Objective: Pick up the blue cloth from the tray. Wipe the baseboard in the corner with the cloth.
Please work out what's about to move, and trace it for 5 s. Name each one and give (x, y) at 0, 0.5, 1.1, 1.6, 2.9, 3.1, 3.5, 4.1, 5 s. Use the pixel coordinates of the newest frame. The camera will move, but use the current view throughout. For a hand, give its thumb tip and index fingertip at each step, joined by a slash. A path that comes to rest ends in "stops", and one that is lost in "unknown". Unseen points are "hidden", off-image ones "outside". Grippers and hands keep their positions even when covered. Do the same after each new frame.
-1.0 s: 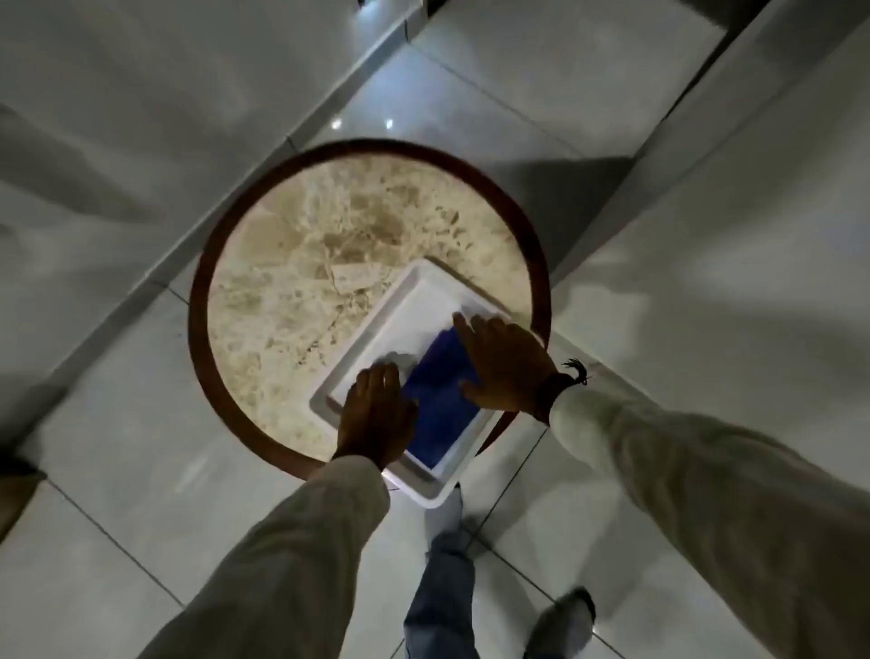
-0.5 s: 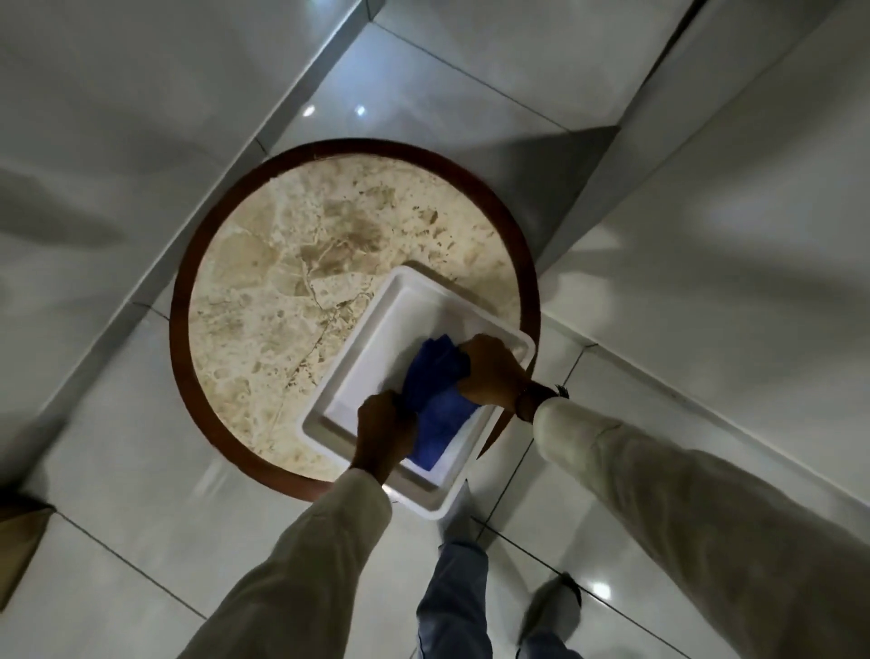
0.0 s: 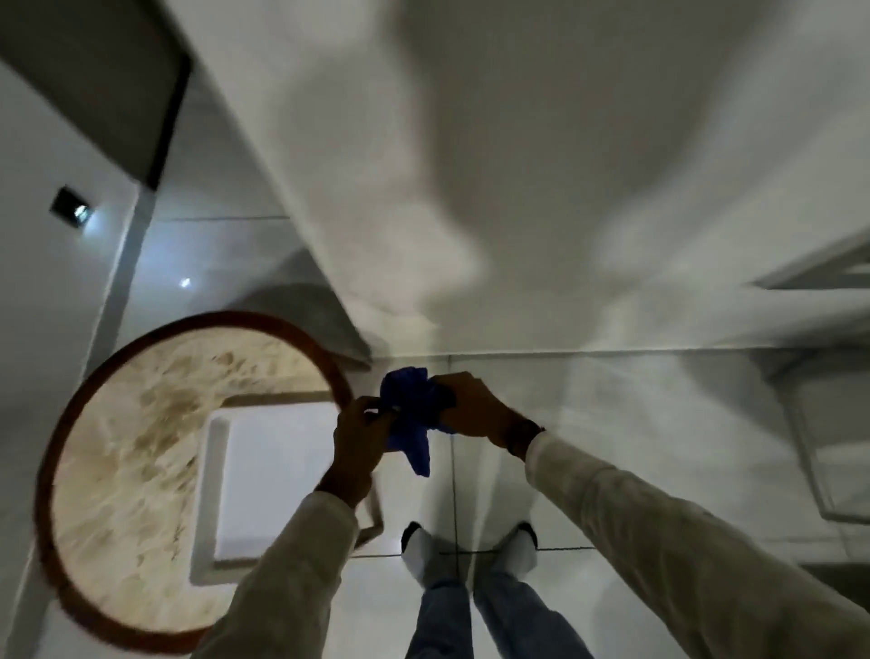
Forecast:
blue cloth: (412, 412) (587, 420) (537, 381) (512, 367) (549, 363) (507, 364) (528, 364) stops
left hand: (397, 418)/(395, 414) (564, 381)/(565, 392) (531, 357)/(551, 340) (526, 347)/(550, 344) stops
right hand: (434, 414)/(435, 411) (596, 438)/(587, 424) (531, 384)/(538, 379) (508, 366)/(514, 364) (543, 364)/(547, 361) (503, 366)/(502, 364) (522, 363)/(529, 364) stops

